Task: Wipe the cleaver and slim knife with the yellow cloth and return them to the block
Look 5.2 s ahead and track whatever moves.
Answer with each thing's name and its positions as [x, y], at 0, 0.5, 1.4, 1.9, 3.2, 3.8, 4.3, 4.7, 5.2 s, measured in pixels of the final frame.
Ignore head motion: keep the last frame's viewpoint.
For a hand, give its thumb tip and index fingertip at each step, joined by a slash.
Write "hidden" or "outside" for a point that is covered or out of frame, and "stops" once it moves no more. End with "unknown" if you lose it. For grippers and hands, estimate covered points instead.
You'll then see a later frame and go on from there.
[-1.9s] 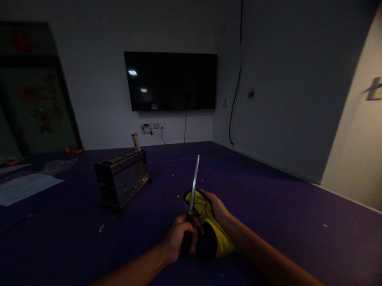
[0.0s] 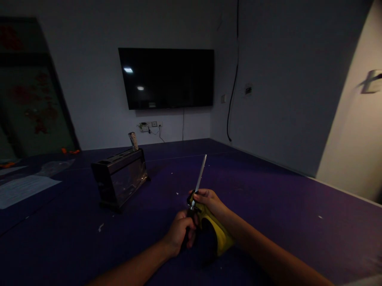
right hand: [194, 198]/[190, 195] [198, 191]/[195, 187] [199, 190]/[196, 188] [198, 193]/[196, 195] [194, 198]/[192, 199] [191, 203]/[189, 200] [192, 198]/[191, 199] [194, 194]/[195, 196] [199, 188]/[198, 190]

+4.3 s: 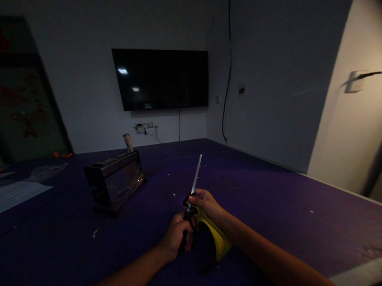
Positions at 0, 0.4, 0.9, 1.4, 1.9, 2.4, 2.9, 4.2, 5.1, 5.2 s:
slim steel blade with black handle: [191, 200] [192, 202] [194, 203] [195, 204] [194, 204] [193, 203] [191, 202] [194, 204] [198, 206] [198, 206]
yellow cloth: [210, 231] [211, 227] [212, 220] [213, 217] [213, 220] [213, 226] [212, 230] [214, 219] [218, 209] [219, 209]
right hand: [189, 199]/[188, 200] [191, 195]/[192, 196] [196, 189]/[195, 191] [199, 185]/[198, 188] [197, 189]/[196, 191] [192, 199]/[192, 197] [187, 207]/[187, 203] [196, 191]/[196, 192] [206, 181]/[205, 183] [207, 181]/[205, 182]

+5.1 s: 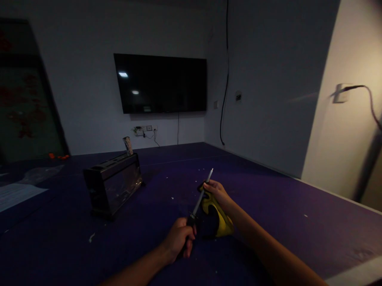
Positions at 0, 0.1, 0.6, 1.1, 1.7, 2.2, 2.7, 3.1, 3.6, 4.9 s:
yellow cloth: [215, 214] [216, 213] [217, 214] [213, 219] [216, 215] [219, 207] [216, 212] [214, 216] [219, 206] [217, 207]
right hand: [204, 185]/[203, 187] [204, 185]/[203, 186] [205, 185]/[204, 187] [198, 193]/[198, 195] [203, 186]/[202, 189] [211, 179]/[211, 182] [205, 183]/[204, 187] [202, 187]/[200, 191] [213, 177]/[212, 182] [211, 177]/[210, 184]

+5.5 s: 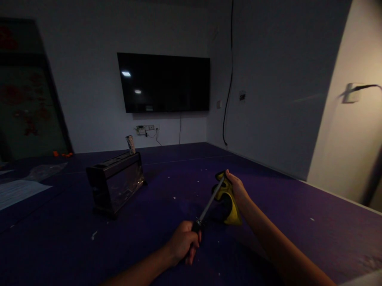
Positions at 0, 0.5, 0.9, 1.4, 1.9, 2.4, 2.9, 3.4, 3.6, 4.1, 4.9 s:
slim steel blade with black handle: [204, 213] [204, 213] [202, 213] [202, 213] [193, 204] [182, 197] [181, 197] [179, 196] [183, 198] [179, 195] [180, 195]
yellow cloth: [227, 200] [227, 200] [228, 201] [223, 204] [217, 207] [212, 225] [214, 222] stops
left hand: [197, 244]/[200, 241] [197, 245]/[201, 241] [196, 244]/[200, 242] [196, 243]/[200, 240] [192, 236]/[195, 231] [183, 217]/[184, 215] [183, 217]/[184, 214] [181, 217]/[182, 215] [183, 219]/[184, 217] [184, 212]/[179, 210] [180, 207]/[181, 209]
right hand: [225, 171]/[222, 178] [225, 172]/[222, 179] [224, 172]/[219, 182] [222, 174]/[222, 177] [217, 178]/[214, 175] [187, 208]/[181, 204] [187, 212]/[179, 206] stops

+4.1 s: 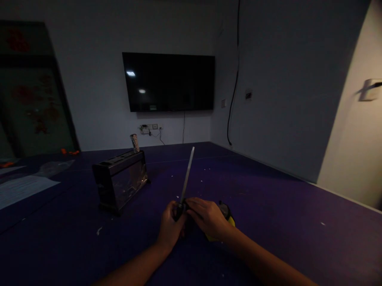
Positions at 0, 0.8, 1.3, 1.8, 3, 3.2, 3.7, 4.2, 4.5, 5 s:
left hand: [188, 211]/[182, 210] [184, 206]/[185, 209] [185, 208]/[188, 216] [189, 213]/[186, 209] [189, 211]/[188, 213] [187, 210]/[189, 215] [185, 207]/[184, 214] [184, 207]/[186, 218] [184, 207]/[186, 220] [185, 207]/[185, 215]

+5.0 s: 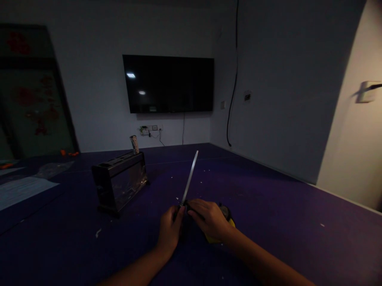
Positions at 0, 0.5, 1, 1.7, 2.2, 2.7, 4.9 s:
slim steel blade with black handle: [184, 198] [187, 196] [184, 197] [187, 198] [186, 196] [176, 194] [101, 126]
left hand: [184, 208]/[184, 217] [185, 210]/[186, 221] [185, 210]/[181, 214] [186, 211]/[184, 215] [184, 210]/[186, 217] [177, 204]/[178, 212] [91, 112]/[97, 118]
right hand: [190, 214]/[184, 208] [190, 214]/[186, 213] [190, 214]/[184, 208] [189, 215]/[186, 212] [188, 217]/[184, 212] [188, 221]/[180, 208] [188, 214]/[183, 210]

